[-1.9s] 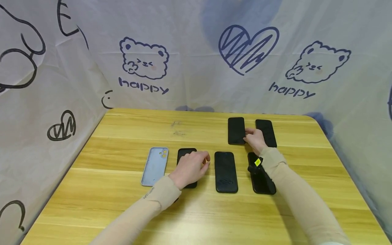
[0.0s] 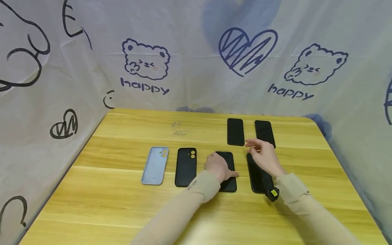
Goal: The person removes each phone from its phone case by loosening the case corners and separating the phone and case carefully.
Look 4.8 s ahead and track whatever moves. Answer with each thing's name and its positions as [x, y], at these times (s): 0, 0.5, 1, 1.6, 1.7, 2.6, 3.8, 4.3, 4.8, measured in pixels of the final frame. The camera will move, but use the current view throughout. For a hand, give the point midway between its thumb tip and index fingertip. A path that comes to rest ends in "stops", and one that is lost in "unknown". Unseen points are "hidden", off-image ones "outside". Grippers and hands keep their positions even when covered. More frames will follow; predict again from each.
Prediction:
black-screen phone with light edges: [227, 171] [224, 171] [225, 169] [223, 168] [222, 166] [219, 150] stops
black phone case: [227, 171] [224, 171] [225, 169] [223, 168] [222, 166] [219, 150] stops
left hand: [223, 163] [221, 167] [221, 162] [217, 163] [217, 161] [215, 150] [214, 151] stops
right hand: [244, 143] [244, 144] [247, 143] [248, 141] [248, 140] [228, 132] stops

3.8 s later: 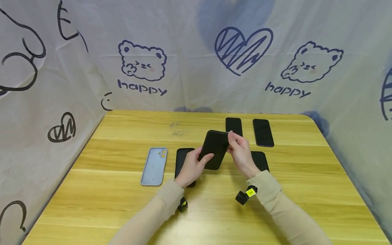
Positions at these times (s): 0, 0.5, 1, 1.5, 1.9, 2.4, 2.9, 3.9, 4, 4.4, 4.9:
black-screen phone with light edges: [214, 149] [215, 150] [216, 150] [214, 147] [215, 148] [221, 157] [217, 150] stops
black phone case: [214, 149] [215, 150] [216, 150] [214, 147] [215, 148] [221, 156] [217, 150] stops
left hand: [212, 151] [214, 151] [213, 153] [212, 148] [213, 150] [216, 158] [214, 151] stops

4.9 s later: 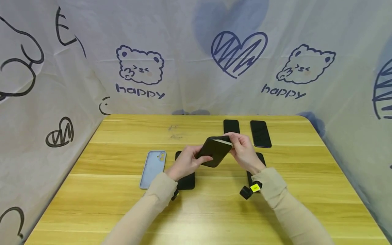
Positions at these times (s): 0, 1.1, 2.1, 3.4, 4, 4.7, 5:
black-screen phone with light edges: [215, 151] [219, 149] [204, 132] [206, 135] stops
black phone case: [215, 151] [219, 149] [204, 133] [206, 136] stops
left hand: [212, 154] [214, 153] [205, 139] [200, 132] stops
right hand: [223, 135] [227, 126] [223, 132] [225, 140] stops

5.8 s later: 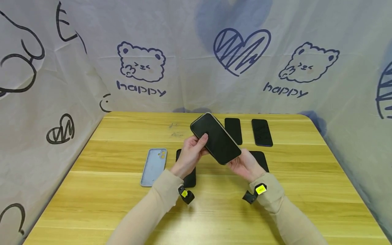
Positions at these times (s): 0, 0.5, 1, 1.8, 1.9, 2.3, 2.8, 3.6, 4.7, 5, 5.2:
black-screen phone with light edges: [216, 138] [211, 138] [215, 141] [239, 138] [243, 138] [250, 137] [248, 138] [244, 141] [220, 128] [211, 129] [207, 130]
black phone case: [215, 139] [207, 141] [203, 138] [210, 144] [211, 148] [220, 163] [222, 172] stops
left hand: [208, 134] [205, 134] [207, 136] [203, 139] [204, 142] [209, 156] [209, 163] [209, 170] [197, 163] [195, 166] [195, 167]

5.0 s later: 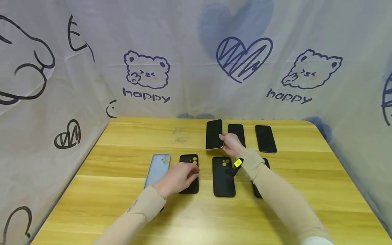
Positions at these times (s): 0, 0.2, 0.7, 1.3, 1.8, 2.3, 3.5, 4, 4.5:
black phone in black case: [260, 179] [260, 179] [260, 179] [260, 179] [260, 179] [260, 179] [266, 178] [267, 176] [262, 170]
left hand: [198, 171] [198, 172] [198, 172] [201, 171] [223, 163] [245, 165] [257, 172] [258, 172] [252, 165]
right hand: [217, 133] [213, 133] [213, 135] [217, 131] [236, 131] [266, 144] [277, 155] [280, 151] [277, 145]

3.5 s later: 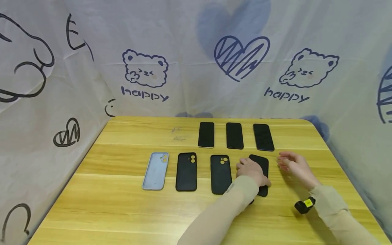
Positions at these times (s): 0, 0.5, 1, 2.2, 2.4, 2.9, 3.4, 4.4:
black phone in black case: [260, 173] [261, 171] [254, 163] [207, 152] [206, 152] [208, 154] [208, 158] [207, 159]
left hand: [255, 170] [255, 170] [249, 163] [212, 152] [211, 153] [211, 155] [212, 157] [214, 160]
right hand: [275, 153] [278, 149] [275, 143] [220, 135] [219, 136] [219, 139] [218, 140] [222, 146]

